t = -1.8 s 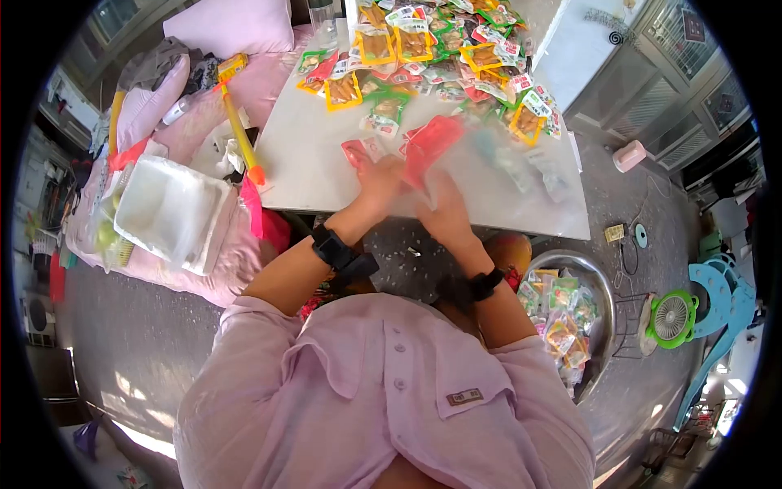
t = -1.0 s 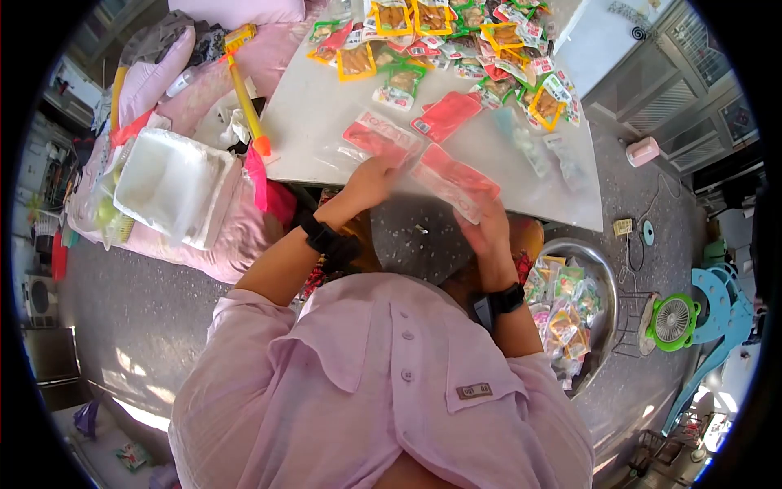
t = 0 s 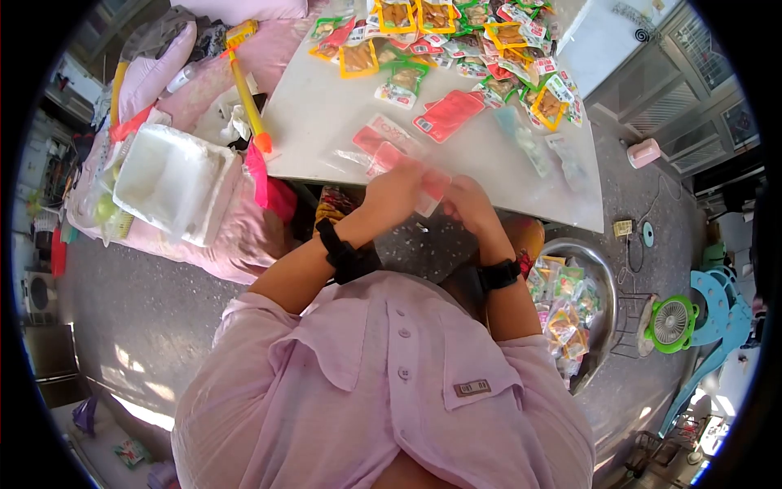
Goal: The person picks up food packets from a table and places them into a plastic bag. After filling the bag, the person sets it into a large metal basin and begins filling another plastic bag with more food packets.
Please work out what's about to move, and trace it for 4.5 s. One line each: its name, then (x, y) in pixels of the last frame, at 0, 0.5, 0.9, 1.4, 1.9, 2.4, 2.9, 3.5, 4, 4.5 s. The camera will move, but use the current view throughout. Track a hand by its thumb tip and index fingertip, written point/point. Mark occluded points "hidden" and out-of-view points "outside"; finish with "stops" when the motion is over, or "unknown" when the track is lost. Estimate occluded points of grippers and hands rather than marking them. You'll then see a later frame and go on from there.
clear zip bag with red packets: (379, 149) (377, 148) (378, 149) (374, 149) (365, 162) (365, 162) (365, 162) (369, 154) (368, 151) (370, 148)
red food packet: (409, 175) (372, 154) (363, 158) (363, 158) (363, 158) (363, 158) (363, 158) (363, 158) (363, 158) (351, 154)
red food packet: (448, 115) (448, 115) (448, 115) (455, 118) (390, 181) (411, 194) (464, 205) (448, 198) (435, 183) (390, 152)
left hand: (419, 183)/(422, 172) (416, 186)/(421, 168) (407, 196)/(409, 172) (409, 201)/(411, 174) (410, 185)/(419, 179) (418, 195)/(433, 191) (423, 222)/(419, 205) (402, 187)/(401, 178) (408, 187)/(408, 180) (409, 190)/(419, 179)
right hand: (440, 188)/(442, 190) (420, 177)/(414, 175) (445, 136)/(452, 132) (463, 133)/(460, 127) (414, 220)/(411, 211) (462, 205)/(450, 201) (500, 218)/(491, 209) (483, 199)/(478, 199) (464, 178)/(459, 177) (432, 167)/(429, 170)

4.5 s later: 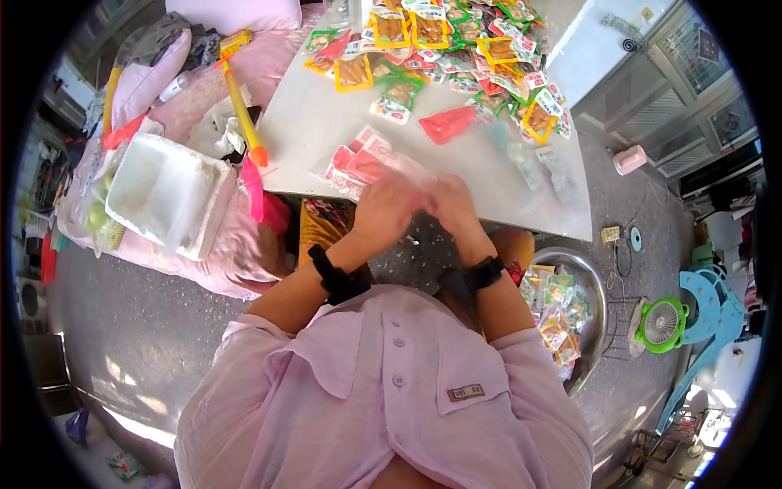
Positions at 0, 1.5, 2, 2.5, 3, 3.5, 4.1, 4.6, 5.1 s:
clear zip bag with red packets: (370, 165) (382, 157) (389, 164) (425, 199) (481, 258) (605, 292) (568, 301) (542, 282) (542, 282)
red food packet: (348, 170) (358, 146) (362, 152) (375, 216) hidden hidden hidden hidden hidden
red food packet: (387, 169) (383, 153) (390, 160) (430, 203) hidden hidden hidden hidden hidden
left hand: (406, 206)/(416, 196) (387, 180)/(378, 154) (357, 207)/(361, 198) (391, 163)/(386, 160) (431, 230)/(435, 227) (359, 248)/(360, 238) (369, 269)/(367, 265) (370, 266)/(360, 264) (278, 161)/(273, 154)
right hand: (428, 183)/(425, 186) (418, 182)/(421, 174) (416, 194)/(416, 188) (465, 186)/(462, 179) (490, 262)/(489, 258) (595, 302)/(594, 302) (575, 301)/(575, 302) (556, 265)/(555, 263) (515, 227)/(517, 221)

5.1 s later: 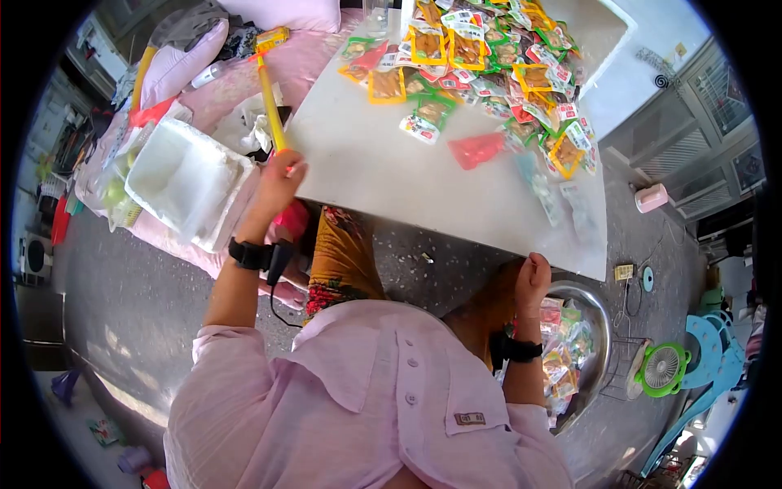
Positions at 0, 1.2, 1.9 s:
empty clear plastic bag: hidden (198, 186) (214, 155)
left hand: (303, 168)/(299, 160) (201, 193)/(200, 196) (230, 172)/(227, 174)

